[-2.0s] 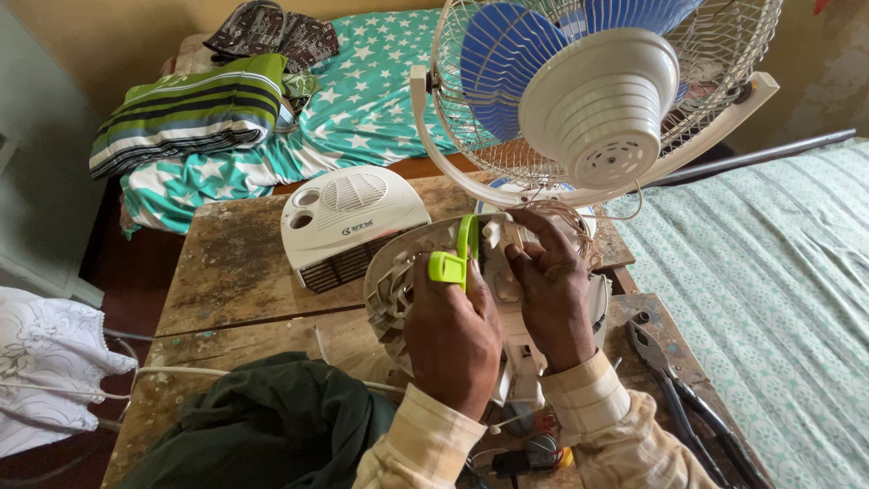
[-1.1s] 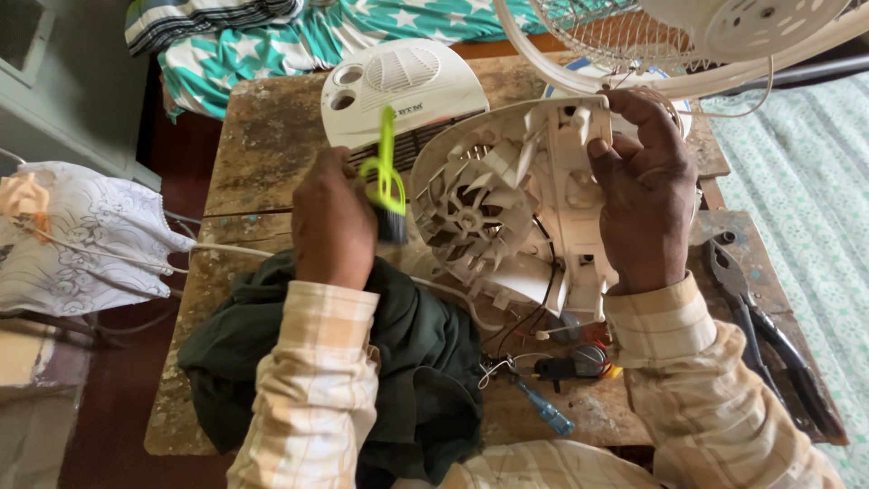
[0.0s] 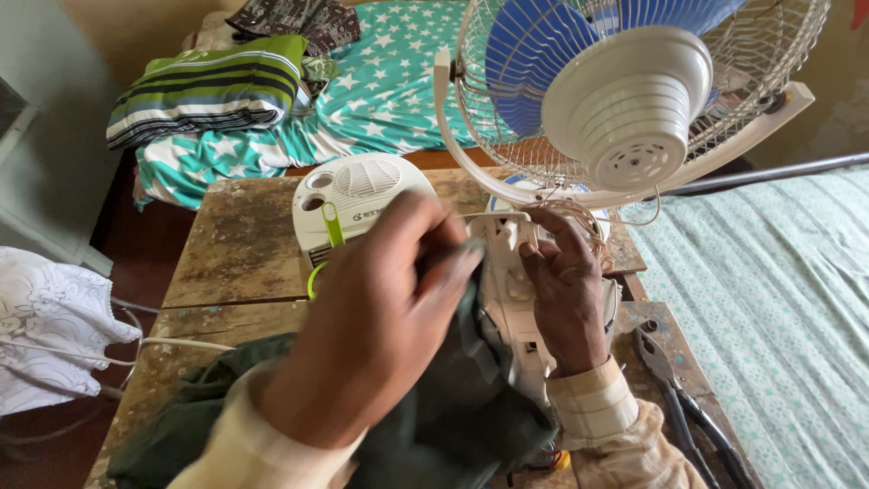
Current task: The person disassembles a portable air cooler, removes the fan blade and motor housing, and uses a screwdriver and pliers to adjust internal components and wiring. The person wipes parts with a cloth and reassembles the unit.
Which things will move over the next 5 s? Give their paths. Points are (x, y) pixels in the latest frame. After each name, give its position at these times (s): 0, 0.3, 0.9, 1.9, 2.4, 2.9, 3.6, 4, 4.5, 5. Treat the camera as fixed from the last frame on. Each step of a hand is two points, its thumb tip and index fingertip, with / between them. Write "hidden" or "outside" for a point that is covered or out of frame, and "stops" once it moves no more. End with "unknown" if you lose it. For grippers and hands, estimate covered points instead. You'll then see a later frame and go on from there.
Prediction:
dark green cloth: (428, 414) (432, 388) (357, 391) (439, 375) (296, 391) (276, 405) (269, 422) stops
blue tester screwdriver: hidden hidden hidden (395, 332) (444, 259) hidden hidden hidden hidden (446, 291)
white housing with fan impeller: (505, 285) (519, 288) (428, 268) (438, 263) (432, 265) (431, 263) (425, 268) (432, 272) (432, 266) (428, 262)
left hand: (464, 261)/(441, 254) (502, 199)/(484, 197) (519, 456)/(523, 439) (418, 335)/(387, 320) (456, 305)/(449, 294) (466, 282)/(456, 283) (467, 277)/(456, 265) (478, 290)/(467, 273) (488, 269)/(479, 288) (491, 286)/(478, 272)
right hand: (523, 249)/(529, 213) (545, 238)/(522, 209) (484, 270)/(501, 254) (494, 270)/(491, 260) (489, 276)/(494, 272) (514, 252)/(521, 236) (508, 243)/(500, 225) (503, 246)/(493, 233) (508, 249)/(501, 230) (505, 248)/(502, 223)

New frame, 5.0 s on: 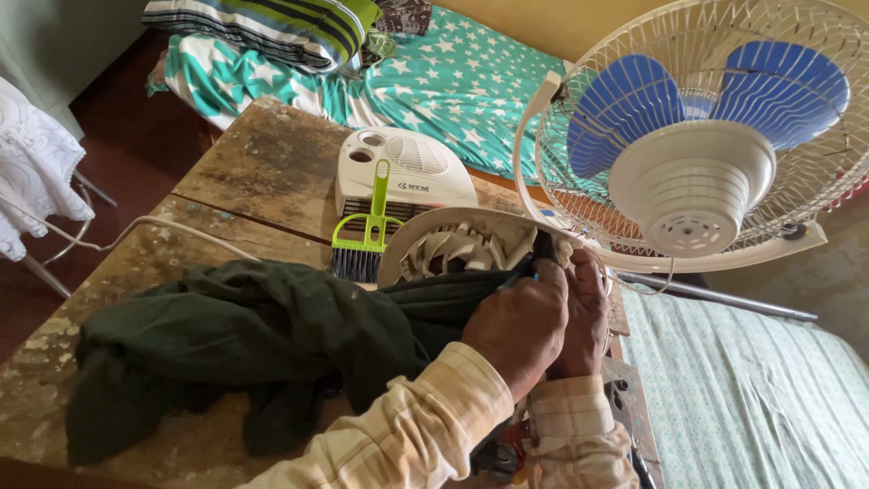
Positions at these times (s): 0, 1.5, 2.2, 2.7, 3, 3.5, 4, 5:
blue tester screwdriver: (512, 281) hidden hidden hidden hidden hidden (551, 322) (532, 278)
left hand: (547, 296)/(538, 278) (531, 314)/(527, 301) (541, 294)/(531, 290) (543, 285)/(532, 296) (533, 304)/(523, 310) (520, 322)/(514, 271) (547, 352)/(527, 356) (541, 303)/(530, 261)

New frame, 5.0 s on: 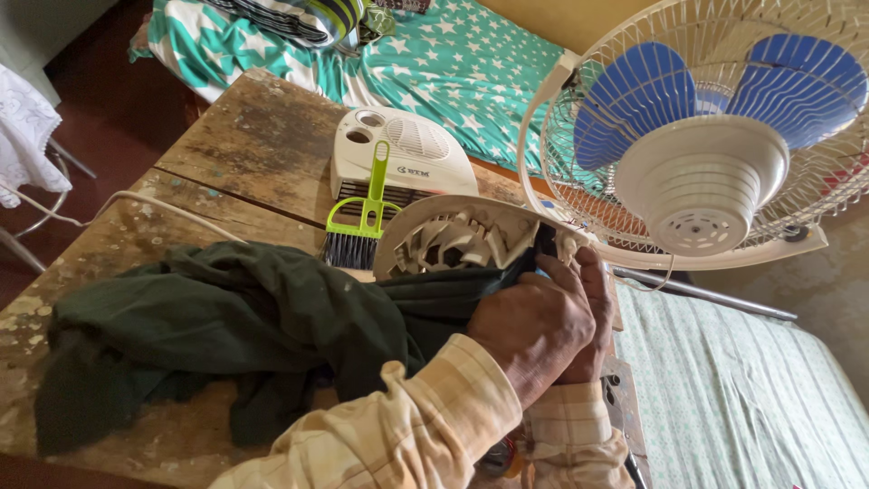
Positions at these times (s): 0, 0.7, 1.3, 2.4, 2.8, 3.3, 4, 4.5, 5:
blue tester screwdriver: (540, 273) hidden hidden hidden (530, 270) (540, 285) (541, 286) (542, 287) (541, 293)
left hand: (549, 300)/(539, 255) (550, 290)/(547, 289) (564, 281)/(561, 282) (544, 295)/(542, 279) (551, 296)/(532, 255) (596, 290)/(540, 289) (563, 287)/(542, 277) (558, 312)/(532, 280) (537, 322)/(537, 274)
right hand: (573, 266)/(570, 243) (564, 271)/(573, 240) (580, 271)/(581, 242) (560, 268)/(568, 239) (565, 268)/(566, 239) (564, 267)/(565, 238) (570, 266)/(568, 235) (580, 270)/(575, 241) (560, 280)/(585, 244)

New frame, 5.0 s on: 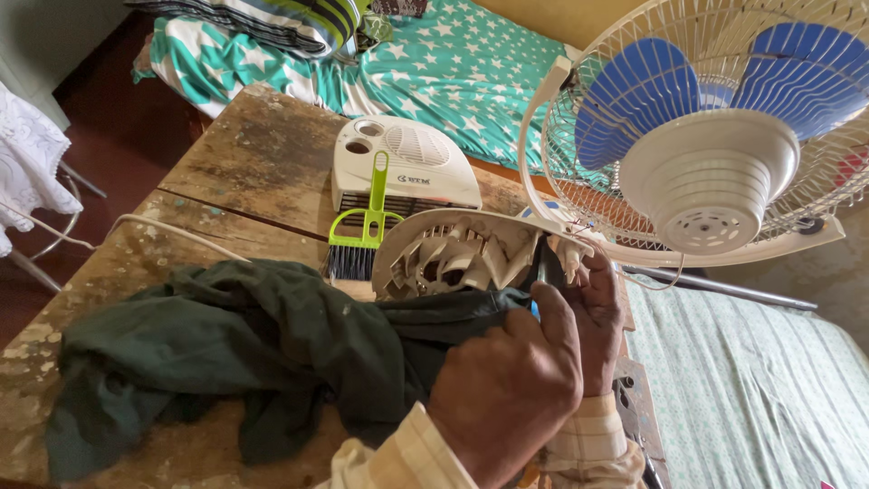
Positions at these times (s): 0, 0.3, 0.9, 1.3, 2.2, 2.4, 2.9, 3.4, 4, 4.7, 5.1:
dark green cloth: (285, 337) (279, 344) (274, 349) (308, 339) (386, 352) (386, 352) (466, 377) (427, 360) (430, 389) (364, 328) (364, 328)
blue tester screwdriver: (536, 306) (531, 296) (550, 285) (562, 279) (565, 313) (562, 308) (522, 270) (502, 196) (517, 262) (387, 261) (352, 200)
white housing with fan impeller: (471, 258) (467, 263) (463, 273) (484, 262) (521, 266) (521, 262) (519, 294) stops
left hand: (534, 335)/(531, 286) (539, 322)/(531, 279) (560, 307)/(525, 278) (547, 338)/(547, 292) (557, 320)/(549, 304) (557, 318)/(546, 303) (516, 273)/(511, 271) (478, 207)/(475, 210) (526, 264)/(487, 250) (374, 267)/(355, 269) (350, 224)/(328, 219)
right hand: (559, 287)/(582, 250) (551, 284)/(572, 247) (552, 283)/(564, 249) (571, 275)/(581, 242) (595, 294)/(612, 253) (595, 293)/(612, 254) (615, 307)/(607, 284) (513, 381)/(524, 299) (482, 351)/(462, 313) (549, 257)/(545, 240) (553, 285)/(549, 271)

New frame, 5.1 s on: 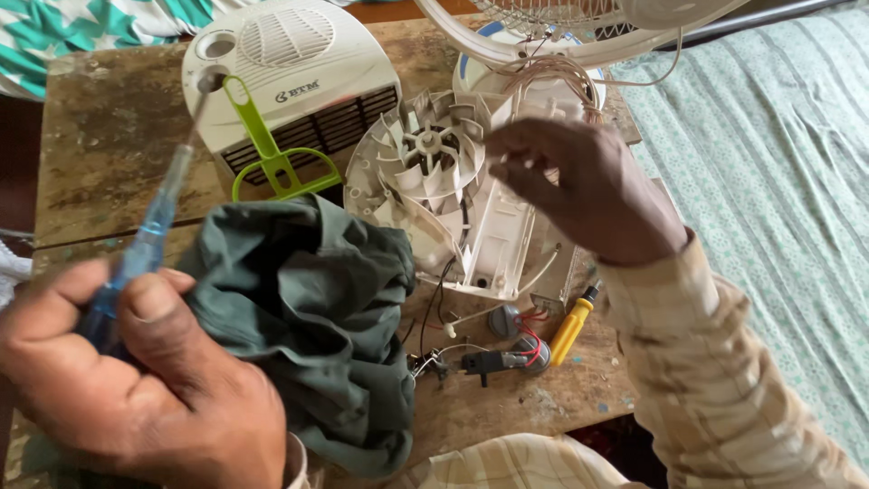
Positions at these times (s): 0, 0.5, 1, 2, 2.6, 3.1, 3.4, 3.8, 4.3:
dark green cloth: (306, 326) (306, 326) (306, 326) (327, 338) (340, 316) (307, 337) (240, 367) (244, 345) (248, 348)
blue tester screwdriver: (149, 238) (234, 207) (396, 284) (643, 243) (660, 228) (608, 250) (643, 108) (509, 95) (529, 100)
white housing with fan impeller: (455, 197) (455, 197) (468, 186) (513, 162) (513, 162) (513, 162) (513, 162) (457, 192) (460, 184)
left hand: (160, 277)/(141, 275) (224, 217)/(198, 232) (399, 296)/(379, 277) (342, 280)/(303, 260) (497, 256)/(489, 208) (485, 329)/(471, 291) (309, 313)/(297, 295) (378, 249)/(341, 217) (389, 230)/(336, 191)
right hand: (498, 170)/(491, 151) (510, 307)/(511, 258) (515, 306)/(509, 268) (606, 256)/(674, 213) (655, 236)/(676, 214) (597, 256)/(616, 217) (602, 128)/(607, 103) (469, 129)/(503, 93) (480, 142)/(518, 109)

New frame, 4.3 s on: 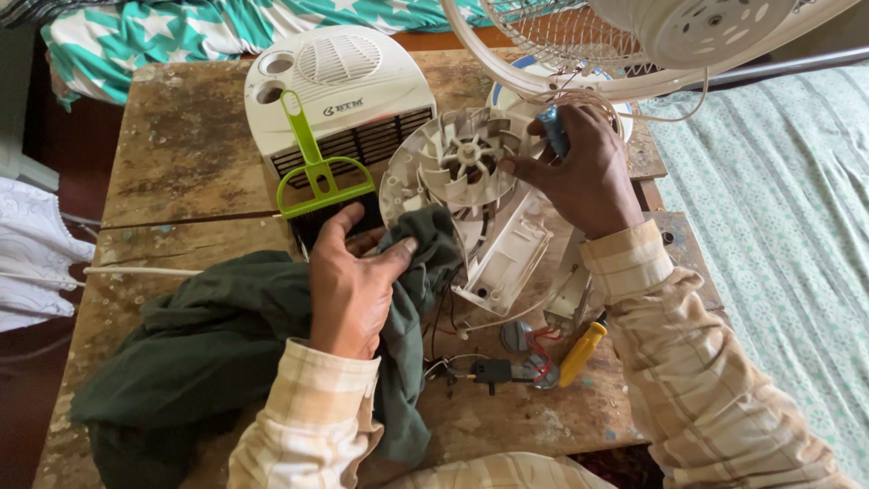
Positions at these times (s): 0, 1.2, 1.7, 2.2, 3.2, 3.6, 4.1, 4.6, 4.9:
dark green cloth: (272, 340) (275, 308) (276, 313) (277, 317) (285, 316) (281, 314) (282, 310) (271, 325) (264, 319)
blue tester screwdriver: (553, 130) (558, 191) (512, 242) (508, 239) (514, 238) (505, 222) (493, 234) (503, 245) (551, 220)
white housing with fan impeller: (482, 204) (487, 179) stops
left hand: (412, 242)/(366, 202) (433, 272)/(425, 239) (449, 267)/(444, 230) (443, 251)/(427, 225) (448, 264)/(420, 231) (445, 260)/(420, 232) (445, 259)/(420, 229) (457, 276)/(419, 235) (394, 252)/(387, 235)
right hand: (504, 166)/(542, 138) (571, 173)/(556, 189) (496, 245)/(498, 240) (482, 251)/(482, 242) (497, 245)/(499, 256) (485, 228)/(504, 255) (469, 245)/(472, 237) (486, 247)/(494, 235) (539, 215)/(533, 213)

